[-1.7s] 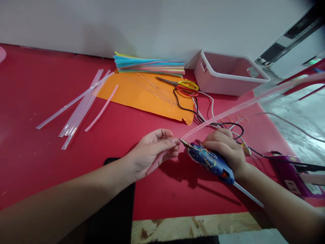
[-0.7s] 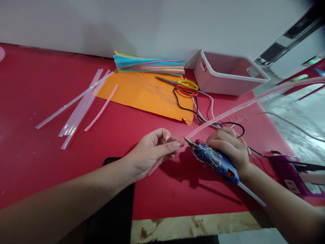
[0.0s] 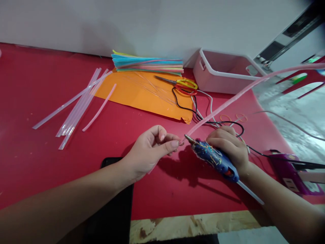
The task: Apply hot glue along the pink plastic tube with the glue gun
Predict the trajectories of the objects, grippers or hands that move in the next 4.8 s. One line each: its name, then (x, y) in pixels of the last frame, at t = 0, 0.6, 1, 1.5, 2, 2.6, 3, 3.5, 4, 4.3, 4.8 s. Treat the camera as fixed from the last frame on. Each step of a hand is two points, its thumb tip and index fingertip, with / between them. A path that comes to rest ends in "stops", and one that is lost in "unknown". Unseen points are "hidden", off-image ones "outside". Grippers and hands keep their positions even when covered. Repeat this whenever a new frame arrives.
blue hot glue gun: (215, 159) (215, 156) (209, 159) (209, 159) (212, 159) (215, 158) (217, 158) (225, 158) (212, 160) (213, 161) (214, 159)
long pink tube: (216, 113) (216, 125) (215, 120) (214, 119) (214, 119) (214, 117) (214, 116) (216, 126) (211, 107) stops
left hand: (185, 144)/(161, 142) (179, 141)/(158, 141) (179, 140)/(158, 141) (179, 141)/(160, 141) (179, 141)/(159, 141) (178, 142)/(159, 142) (182, 144)/(160, 143) (183, 142)/(160, 142) (186, 142)/(161, 142) (185, 144)/(161, 141) (183, 145)/(160, 143)
right hand: (208, 149)/(203, 149) (210, 147)/(204, 148) (203, 153)/(198, 148) (202, 153)/(198, 149) (205, 151)/(200, 148) (208, 150)/(203, 149) (209, 150)/(203, 149) (214, 148)/(207, 148) (205, 154)/(198, 150) (206, 154)/(199, 149) (207, 152)/(200, 149)

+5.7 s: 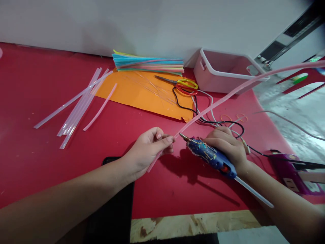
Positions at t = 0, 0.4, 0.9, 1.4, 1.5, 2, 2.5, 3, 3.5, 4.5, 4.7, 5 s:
left hand: (179, 138)/(158, 140) (177, 139)/(158, 140) (173, 140)/(159, 142) (178, 141)/(175, 139) (178, 141)/(174, 139) (180, 141)/(176, 140) (181, 141)/(177, 139) (181, 143)/(177, 138) (181, 143)/(179, 137) (181, 144)/(180, 137) (181, 145)/(180, 137) (184, 146)/(181, 137)

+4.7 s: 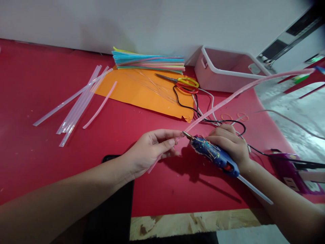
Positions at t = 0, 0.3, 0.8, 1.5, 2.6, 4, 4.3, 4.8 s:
blue hot glue gun: (215, 155) (216, 155) (216, 154) (217, 154) (220, 144) (197, 165) stops
long pink tube: (210, 111) (211, 111) (211, 111) (210, 111) (204, 102) (190, 152) (191, 152) (196, 150)
left hand: (181, 143)/(181, 135) (184, 144)/(181, 136) (185, 145)/(181, 135) (184, 144)/(181, 135) (175, 135)/(170, 131) (184, 154)/(172, 158) (185, 159)/(181, 157) (188, 161)/(181, 160)
right hand: (208, 147)/(202, 146) (210, 147)/(202, 146) (210, 146)/(203, 146) (210, 146)/(204, 146) (210, 139)/(207, 139) (191, 152)/(189, 153) (193, 154)/(188, 157) (201, 145)/(198, 148)

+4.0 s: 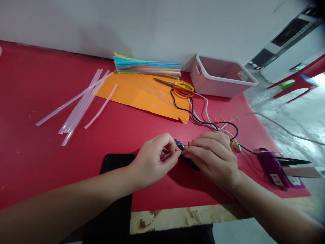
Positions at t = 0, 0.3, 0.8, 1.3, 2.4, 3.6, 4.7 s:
blue hot glue gun: (191, 160) (191, 160) (191, 160) (191, 160) (191, 160) (191, 160) (219, 143)
long pink tube: (186, 150) (187, 151) (191, 149) (196, 142) (193, 123) (205, 150) (184, 108)
left hand: (180, 152)/(169, 156) (181, 157)/(178, 155) (184, 158)/(178, 157) (184, 158)/(177, 155) (171, 136)/(170, 133) (183, 158)/(183, 159) (174, 137)/(165, 138)
right hand: (187, 151)/(185, 151) (189, 152)/(185, 155) (196, 144)/(194, 147) (201, 137)/(200, 140) (221, 130)/(217, 124) (196, 152)/(194, 152) (204, 143)/(207, 137)

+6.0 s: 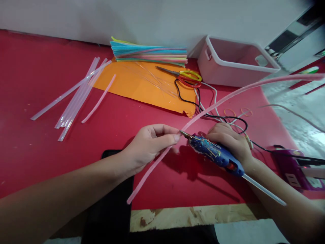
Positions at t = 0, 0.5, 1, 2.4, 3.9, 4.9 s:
long pink tube: (202, 114) (201, 114) (201, 116) (209, 113) stops
left hand: (182, 138)/(179, 138) (183, 138)/(179, 135) (182, 138)/(180, 134) (186, 142)/(165, 139) (192, 141)/(165, 136) (182, 144)/(169, 135)
right hand: (208, 151)/(203, 145) (209, 149)/(205, 143) (209, 145)/(207, 143) stops

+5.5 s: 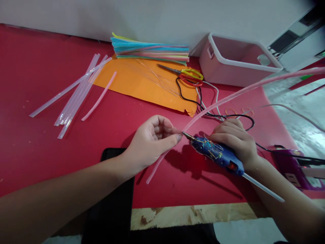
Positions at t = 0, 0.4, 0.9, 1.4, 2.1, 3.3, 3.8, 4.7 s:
blue hot glue gun: (218, 154) (219, 153) (219, 154) (219, 153) (220, 153) (221, 151) (223, 150) (223, 148)
right hand: (212, 145)/(206, 144) (212, 145)/(207, 142) (213, 144)/(206, 143) (214, 144)/(208, 142) (214, 143)/(208, 142) (216, 143)/(209, 142) (217, 141)/(209, 141) (218, 138)/(213, 138)

